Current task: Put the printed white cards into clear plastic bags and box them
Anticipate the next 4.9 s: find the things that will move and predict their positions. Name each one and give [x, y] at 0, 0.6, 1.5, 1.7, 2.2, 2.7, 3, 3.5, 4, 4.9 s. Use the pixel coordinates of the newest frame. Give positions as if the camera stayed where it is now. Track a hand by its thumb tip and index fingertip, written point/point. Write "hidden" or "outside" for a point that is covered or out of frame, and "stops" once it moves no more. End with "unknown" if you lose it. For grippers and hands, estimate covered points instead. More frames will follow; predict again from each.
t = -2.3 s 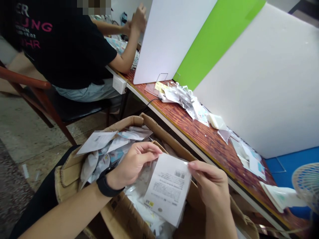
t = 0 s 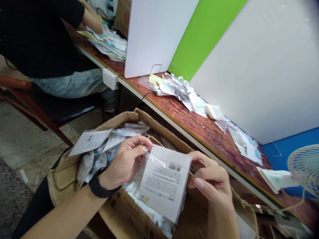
printed white card in clear plastic bag: [164, 182] [163, 173] [165, 175] [164, 175] [161, 172] [160, 168] [163, 168] [169, 164] [165, 173] [159, 184]
left hand: [151, 148]/[151, 147] [151, 145]/[152, 144] [149, 151]/[153, 158] [153, 157]/[154, 157] [155, 155]/[157, 135] [158, 151]/[158, 136] [153, 143]/[155, 143] [167, 158]/[169, 152] [172, 167]/[169, 165] [166, 157]/[165, 163]
right hand: [194, 179]/[191, 192] [180, 167]/[177, 158] [184, 173]/[174, 168] [185, 177]/[171, 170] [181, 174]/[168, 163] [179, 169]/[168, 158] [182, 167]/[173, 156] [176, 161]/[176, 149] [171, 156]/[167, 151] [169, 155]/[167, 156]

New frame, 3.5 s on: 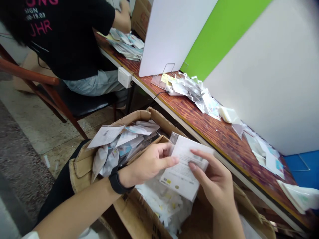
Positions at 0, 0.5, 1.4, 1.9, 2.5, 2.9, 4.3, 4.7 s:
printed white card in clear plastic bag: [183, 167] [179, 175] [172, 185] [170, 185] [175, 181] [173, 179] [171, 167] [171, 170]
left hand: [182, 160]/[184, 154] [186, 170]/[183, 167] [179, 159]/[178, 165] [180, 160]/[178, 168] [182, 164]/[185, 159] [179, 155]/[179, 158] [180, 163]/[182, 154] [179, 169]/[182, 160]
right hand: [190, 164]/[191, 151] [185, 159]/[182, 153] [183, 156]/[180, 158] [183, 159]/[181, 160] [196, 151]/[194, 155] [181, 158]/[184, 154] [192, 154]/[191, 159] [194, 156]/[193, 161]

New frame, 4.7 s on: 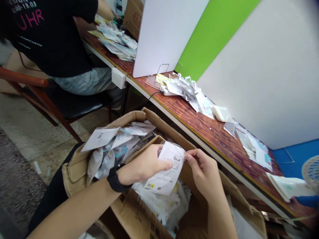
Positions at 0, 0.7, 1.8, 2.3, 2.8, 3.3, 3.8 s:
printed white card in clear plastic bag: [166, 169] [170, 176] [170, 177] [172, 177] [172, 182] [175, 193] [177, 189]
left hand: [174, 167]/[178, 158] [179, 178]/[180, 163] [168, 149]/[170, 150] [166, 150]/[169, 148] [166, 154]/[170, 150] [157, 158]/[165, 161] [154, 160]/[166, 166]
right hand: [189, 154]/[188, 159] [189, 153]/[184, 155] [186, 159]/[185, 155] [192, 160]/[188, 155] [190, 163]/[189, 156] [199, 171]/[199, 168] [202, 171]/[201, 169]

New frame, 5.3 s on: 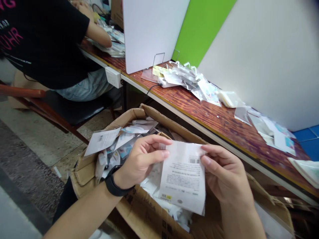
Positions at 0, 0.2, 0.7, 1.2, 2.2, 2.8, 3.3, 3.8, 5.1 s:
printed white card in clear plastic bag: [183, 176] [180, 166] [177, 171] [189, 189] hidden hidden hidden hidden hidden
printed white card in clear plastic bag: hidden hidden hidden hidden hidden hidden hidden [205, 121] [178, 160]
left hand: [170, 153]/[170, 145] [173, 149]/[167, 128] [178, 151]/[182, 150] [175, 158]/[187, 164] [170, 144]/[174, 134] [170, 147]/[172, 139] unknown
right hand: [203, 157]/[203, 149] [200, 153]/[202, 147] [184, 153]/[182, 153] [204, 168]/[194, 163] [209, 134]/[206, 128] [190, 106]/[194, 101] [193, 104]/[196, 101] [252, 100]/[245, 103] [192, 145]/[186, 141]

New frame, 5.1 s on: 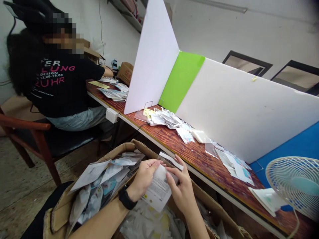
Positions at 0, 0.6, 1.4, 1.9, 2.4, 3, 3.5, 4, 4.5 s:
printed white card in clear plastic bag: [159, 187] [166, 194] [150, 173] [152, 175] [163, 196] [163, 207] [163, 209] [167, 203] [169, 198]
white adhesive backing strip: [171, 160] [164, 173] [202, 203] hidden hidden hidden hidden hidden hidden
left hand: [162, 160]/[165, 164] [168, 176]/[176, 170] [145, 150]/[144, 149] [148, 152]/[148, 153] [161, 165]/[163, 168] [160, 172]/[161, 174] [156, 176]/[158, 177] [154, 178]/[158, 181] [156, 177]/[161, 179]
right hand: [169, 173]/[165, 170] [174, 174]/[170, 169] [203, 178]/[202, 182] [168, 184]/[167, 197] [180, 175]/[177, 176] [181, 179]/[178, 176] [186, 186]/[186, 185] [191, 191]/[189, 189] [188, 184]/[188, 184]

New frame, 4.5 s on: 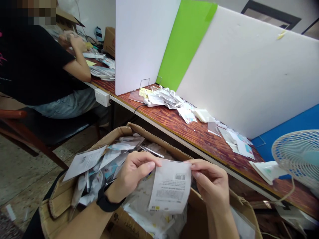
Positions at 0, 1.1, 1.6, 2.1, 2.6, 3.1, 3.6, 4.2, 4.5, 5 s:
printed white card in clear plastic bag: [171, 187] [171, 177] [168, 176] [170, 181] [164, 183] [158, 181] [162, 165] [162, 167] [163, 164] [161, 171]
left hand: [155, 164]/[161, 166] [166, 160]/[172, 152] [163, 153]/[168, 152] [163, 155]/[166, 160] [170, 177]/[172, 166] [168, 173]/[169, 161] [166, 161]/[165, 147] [166, 158]/[168, 154] [165, 156]/[167, 156] [164, 160]/[165, 155]
right hand: [194, 169]/[194, 169] [193, 163]/[193, 160] [177, 164]/[182, 147] [177, 162]/[174, 159] [180, 159]/[178, 161] [182, 170]/[173, 165] [184, 157]/[184, 157] [183, 157]/[182, 165] [182, 158]/[182, 165] [180, 160]/[180, 169]

